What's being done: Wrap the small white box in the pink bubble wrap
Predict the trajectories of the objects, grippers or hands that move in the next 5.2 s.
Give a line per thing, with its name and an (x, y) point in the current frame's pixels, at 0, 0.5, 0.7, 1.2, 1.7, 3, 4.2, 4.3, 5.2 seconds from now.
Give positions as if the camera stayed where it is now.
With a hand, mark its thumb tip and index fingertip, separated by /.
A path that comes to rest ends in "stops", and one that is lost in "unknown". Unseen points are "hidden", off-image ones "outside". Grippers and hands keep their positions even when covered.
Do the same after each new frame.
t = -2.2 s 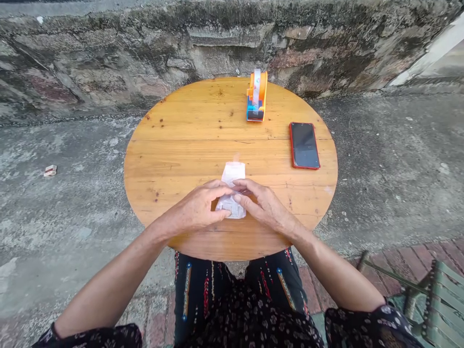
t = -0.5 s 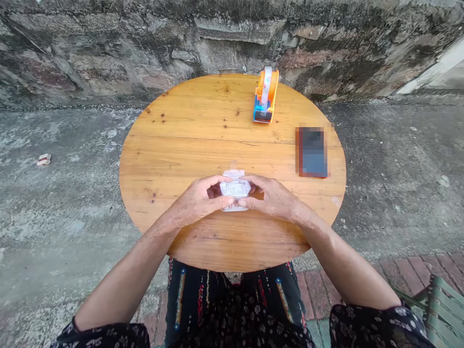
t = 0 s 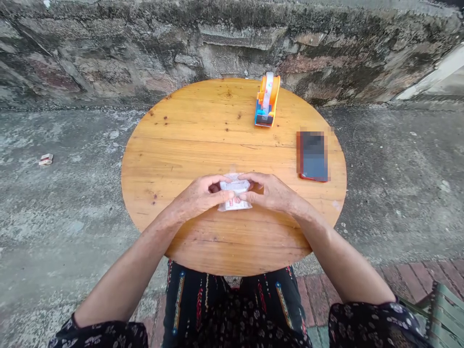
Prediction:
small white box: (235, 189) (234, 189) (233, 189) (233, 192) (232, 193) (231, 198) stops
left hand: (235, 193)/(234, 186) (230, 182)/(228, 182) (229, 184)/(224, 175) (228, 187)/(228, 184) (228, 187)/(227, 185) (220, 212)/(227, 187) (221, 211)/(228, 195) stops
right hand: (238, 195)/(231, 181) (238, 183)/(238, 170) (239, 185)/(242, 168) (240, 193)/(239, 176) (236, 204)/(234, 184) (241, 207)/(233, 188) (232, 174)/(233, 177) (231, 174)/(233, 177) (234, 183)/(234, 182)

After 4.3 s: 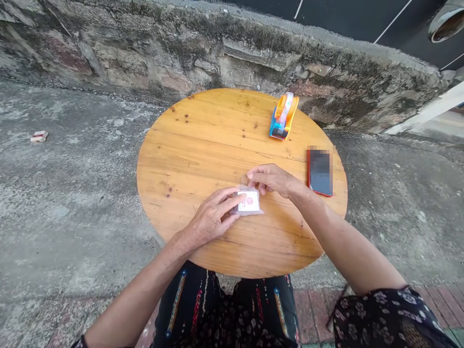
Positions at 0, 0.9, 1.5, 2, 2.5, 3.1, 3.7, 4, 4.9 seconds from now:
right hand: (248, 178)/(248, 181) (248, 186)/(249, 185) (249, 180)/(242, 179) (251, 184)/(242, 184) (251, 187)/(242, 189) (262, 198)/(242, 189) (260, 200)/(238, 192) (264, 204)/(241, 199) (264, 205)/(253, 191)

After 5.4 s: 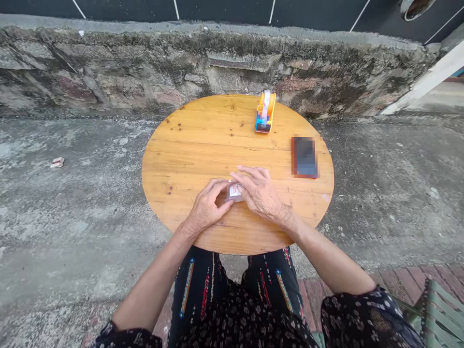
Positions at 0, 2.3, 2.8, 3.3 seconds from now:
left hand: (230, 200)/(234, 184) (206, 177)/(206, 177) (206, 181)/(207, 178) (218, 203)/(219, 194)

